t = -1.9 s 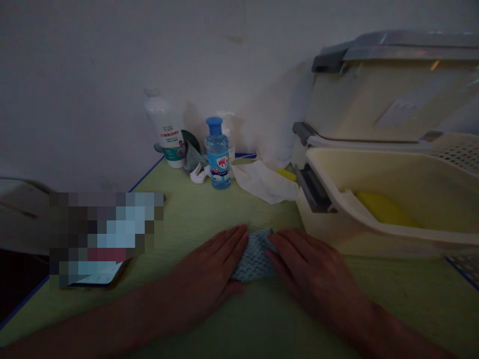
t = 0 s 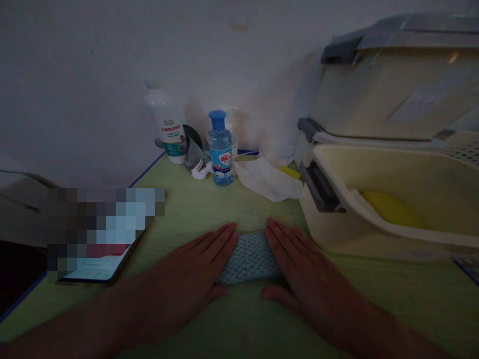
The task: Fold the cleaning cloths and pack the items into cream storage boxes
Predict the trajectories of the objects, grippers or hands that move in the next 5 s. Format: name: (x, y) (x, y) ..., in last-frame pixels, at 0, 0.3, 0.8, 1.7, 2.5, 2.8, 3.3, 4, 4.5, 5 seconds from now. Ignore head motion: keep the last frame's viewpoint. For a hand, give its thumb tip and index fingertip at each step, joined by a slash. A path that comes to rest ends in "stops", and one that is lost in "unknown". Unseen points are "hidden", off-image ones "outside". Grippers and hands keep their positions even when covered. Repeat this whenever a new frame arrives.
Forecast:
grey-green textured cleaning cloth: (250, 258) (250, 254) (254, 248) (254, 252) (254, 251) (252, 252) (254, 252) (253, 251) (252, 253) (251, 256)
left hand: (221, 284)/(240, 239) (228, 274)/(243, 237) (233, 272)/(241, 236) (233, 277)/(242, 237) (232, 288)/(243, 238) (230, 291)/(239, 223) (226, 311)/(244, 240) (234, 274)/(241, 234) (232, 260)/(230, 242) (228, 264)/(226, 249)
right hand: (259, 289)/(261, 233) (251, 295)/(252, 234) (242, 333)/(240, 248) (265, 290)/(267, 230) (271, 282)/(268, 229) (271, 276)/(273, 221) (269, 284)/(270, 225) (271, 262)/(267, 225) (275, 250)/(272, 219) (275, 251)/(270, 220)

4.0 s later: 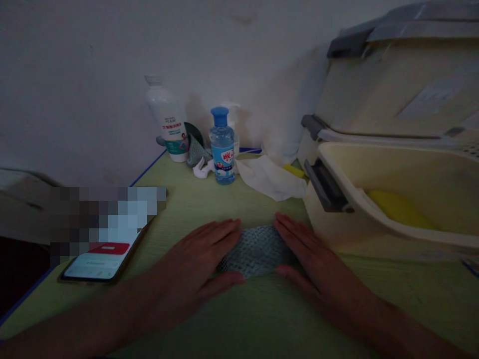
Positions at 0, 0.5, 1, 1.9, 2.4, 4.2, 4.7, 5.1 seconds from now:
grey-green textured cleaning cloth: (256, 251) (255, 253) (254, 256) (253, 241) (248, 257) outside (478, 193) (375, 215)
open cream storage box with grey latch: (404, 201) (404, 201) (404, 201) (404, 201) (404, 201) (404, 201) (436, 219) (428, 232)
left hand: (237, 274)/(244, 234) (234, 260)/(233, 242) (231, 264)/(228, 249) (233, 225)/(225, 209) (222, 209)/(219, 223) (320, 205)/(331, 185) (442, 257)/(380, 244) (435, 248)/(377, 252)
right hand: (274, 262)/(270, 225) (279, 250)/(275, 218) (278, 251)/(273, 219) (281, 260)/(272, 229) (276, 256)/(271, 252) unknown

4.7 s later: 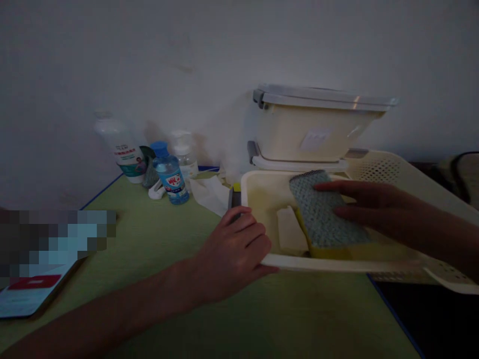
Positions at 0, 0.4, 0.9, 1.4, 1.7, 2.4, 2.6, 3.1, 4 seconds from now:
grey-green textured cleaning cloth: (326, 209) (278, 228) (269, 236) (268, 236) (268, 240) (266, 236) stops
open cream storage box with grey latch: (341, 224) (335, 235) (332, 239) (334, 242) (332, 239) (329, 235) (329, 235) (326, 233) (325, 231)
left hand: (283, 260)/(261, 253) (277, 254)/(258, 259) (270, 245)/(257, 260) (266, 246)/(257, 266) (270, 248)/(257, 261) (271, 248)/(257, 260) (271, 247)/(257, 259) (270, 249)/(258, 259) (274, 252)/(257, 260)
right hand: (327, 206)/(310, 190) (281, 228)/(269, 212) (279, 246)/(261, 218) (278, 253)/(267, 226) (283, 262)/(268, 235) (275, 230)/(279, 223) (285, 241)/(285, 233) (284, 243)/(284, 237) (277, 247)/(269, 230)

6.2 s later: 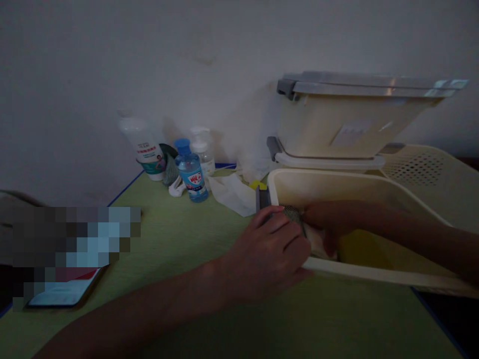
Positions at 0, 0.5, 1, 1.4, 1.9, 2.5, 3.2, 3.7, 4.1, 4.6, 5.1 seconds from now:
grey-green textured cleaning cloth: (294, 222) (291, 226) (284, 233) hidden hidden hidden hidden hidden hidden hidden hidden
small blue bottle with blue cap: (192, 174) (192, 174) (192, 174) (196, 171) (204, 180) (217, 202) (213, 201) stops
open cream storage box with grey latch: (367, 229) (353, 217) stops
left hand: (321, 269)/(297, 253) (327, 306)/(315, 236) (196, 185)/(173, 166) (204, 193)/(198, 180) (213, 208)/(207, 189) (220, 238)/(223, 214) (217, 232)/(220, 214) (217, 231)/(221, 214) (216, 232)/(221, 214) (215, 230)/(219, 205) (214, 230)/(217, 200)
right hand: (316, 229)/(318, 224) (305, 208)/(304, 205) (218, 289)/(217, 302) (224, 245)/(218, 244) (223, 248)/(217, 247) (226, 250)/(220, 243) (226, 252)/(221, 248) (226, 250)/(225, 214) (225, 252)/(218, 213) stops

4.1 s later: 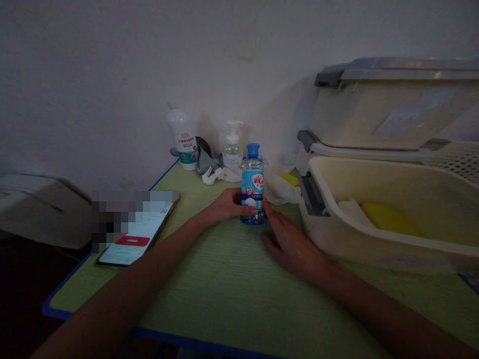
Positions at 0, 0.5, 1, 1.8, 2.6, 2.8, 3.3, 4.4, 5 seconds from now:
small blue bottle with blue cap: (252, 186) (252, 185) (251, 185) (249, 184) (242, 184) (241, 185) (241, 186) (244, 188) (247, 188)
left hand: (259, 214)/(258, 200) (258, 212)/(256, 192) (257, 212)/(253, 188) (255, 212)/(254, 187) (246, 214)/(250, 187) (248, 210)/(251, 186) (252, 211)/(251, 189) (257, 210)/(250, 193) (258, 210)/(251, 193)
right hand: (264, 235)/(260, 197) (264, 235)/(260, 197) (264, 235)/(259, 197) (263, 235)/(258, 198) (264, 233)/(252, 202) (264, 234)/(250, 203) (265, 235)/(246, 208) (264, 236)/(245, 213) (264, 236)/(245, 217)

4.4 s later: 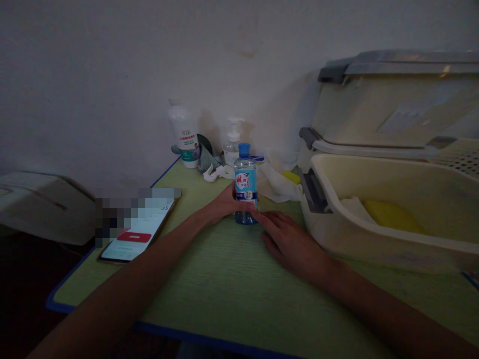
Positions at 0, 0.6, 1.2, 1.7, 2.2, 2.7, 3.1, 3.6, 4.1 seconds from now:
small blue bottle with blue cap: (245, 185) (248, 185) (248, 184) (237, 187) (233, 205) (251, 224) (255, 226) (259, 214) (255, 208)
left hand: (258, 207)/(251, 191) (260, 208)/(253, 191) (260, 204)/(251, 187) (249, 187)/(247, 186) (224, 167)/(247, 185) (243, 179)/(273, 197) (243, 184)/(275, 200) (259, 240)/(275, 219) (260, 229)/(269, 217)
right hand: (266, 233)/(246, 210) (266, 233)/(247, 214) (266, 234)/(247, 210) (265, 234)/(247, 211) (265, 234)/(253, 216) (256, 249)/(247, 210) (254, 259)/(250, 207) (257, 247)/(260, 196) (290, 253)/(274, 216)

